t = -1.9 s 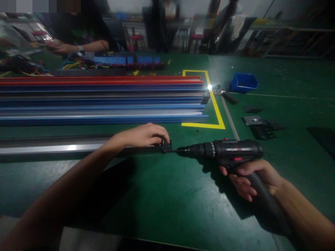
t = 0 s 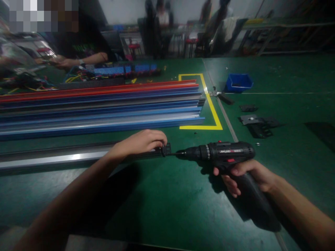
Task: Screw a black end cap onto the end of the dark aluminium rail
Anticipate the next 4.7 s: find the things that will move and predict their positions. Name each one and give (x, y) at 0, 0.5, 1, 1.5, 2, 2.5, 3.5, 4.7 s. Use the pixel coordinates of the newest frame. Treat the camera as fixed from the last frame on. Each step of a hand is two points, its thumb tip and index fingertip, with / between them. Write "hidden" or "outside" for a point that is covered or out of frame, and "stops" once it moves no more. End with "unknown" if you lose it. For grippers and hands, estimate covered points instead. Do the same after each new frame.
right hand: (235, 171)/(216, 171) (234, 172)/(218, 173) (229, 164)/(220, 173) (230, 159)/(220, 168) (232, 167)/(220, 171) (228, 164)/(221, 171) (228, 164)/(221, 170) (227, 161)/(219, 170)

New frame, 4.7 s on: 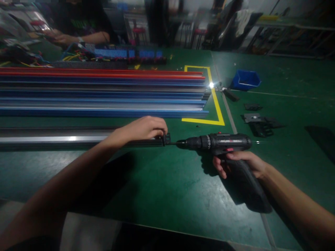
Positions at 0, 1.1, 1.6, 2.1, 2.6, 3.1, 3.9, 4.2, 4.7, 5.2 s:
black cordless drill: (227, 145) (226, 145) (227, 146) (227, 145) (226, 144) (227, 145) (226, 145) (226, 145) (225, 142) (219, 133)
dark aluminium rail: (79, 138) (79, 138) (79, 138) (79, 138) (79, 138) (79, 138) (79, 138) (79, 138) (79, 138) (69, 136)
left hand: (163, 133)/(166, 137) (163, 133)/(166, 137) (164, 132)/(165, 137) (163, 132)/(165, 137) (163, 132)/(166, 137) (163, 132)/(165, 137) (164, 132)/(166, 137) (163, 133)/(166, 137) (163, 130)/(164, 136) (160, 127)/(162, 132)
right hand: (227, 156)/(218, 163) (228, 156)/(218, 163) (228, 158)/(219, 163) (227, 157)/(220, 164) (227, 156)/(218, 164) (227, 155)/(218, 164) (227, 154)/(218, 162) (227, 154)/(218, 162) (226, 152)/(217, 160) (224, 141)/(214, 148)

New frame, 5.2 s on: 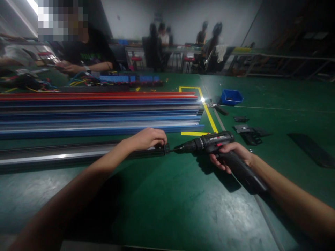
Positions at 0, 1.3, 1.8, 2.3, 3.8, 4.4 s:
dark aluminium rail: (77, 155) (92, 156) (96, 157) (98, 153) stops
right hand: (222, 151)/(214, 159) (220, 160)/(213, 163) stops

